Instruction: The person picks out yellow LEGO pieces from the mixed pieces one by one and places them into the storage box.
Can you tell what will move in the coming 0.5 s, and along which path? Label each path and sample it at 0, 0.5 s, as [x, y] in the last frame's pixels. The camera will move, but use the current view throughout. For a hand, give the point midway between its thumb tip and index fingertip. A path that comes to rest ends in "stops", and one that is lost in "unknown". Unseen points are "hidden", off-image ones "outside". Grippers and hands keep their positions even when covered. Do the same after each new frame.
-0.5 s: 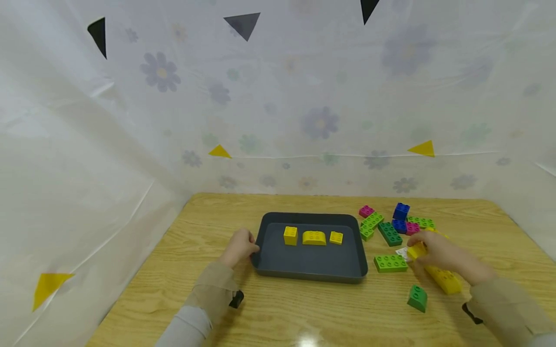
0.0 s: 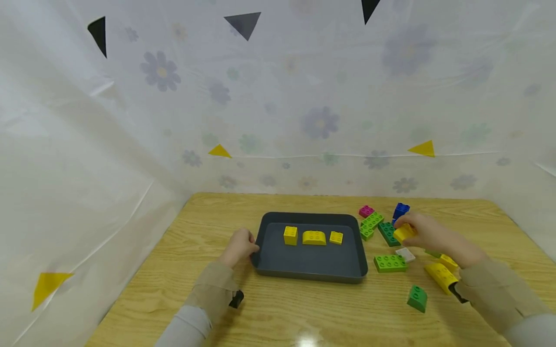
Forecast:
yellow square LEGO brick: [404, 233] [384, 220]
right hand: [400, 237] [379, 225]

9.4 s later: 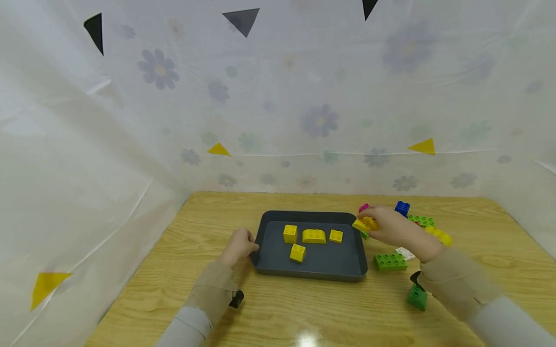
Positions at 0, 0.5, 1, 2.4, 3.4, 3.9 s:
yellow curved LEGO brick: [366, 225] [340, 231] [326, 242] [317, 252] stops
right hand: [365, 227] [340, 234] [328, 245] [318, 257] [309, 242] [330, 209]

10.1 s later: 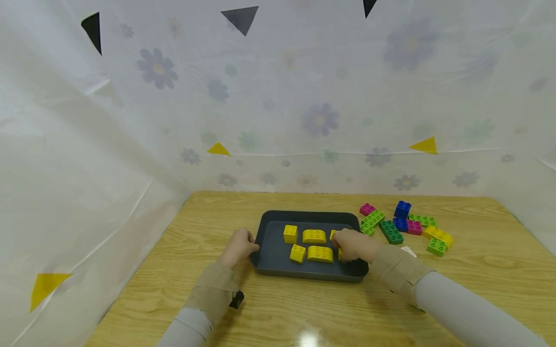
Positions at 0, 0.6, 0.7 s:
right hand: [342, 256] [333, 245] [332, 234]

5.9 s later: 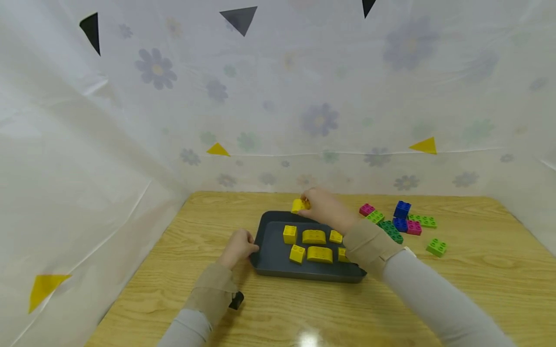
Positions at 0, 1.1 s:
long yellow rounded LEGO brick: [301, 205] [270, 248]
right hand: [302, 208] [274, 251]

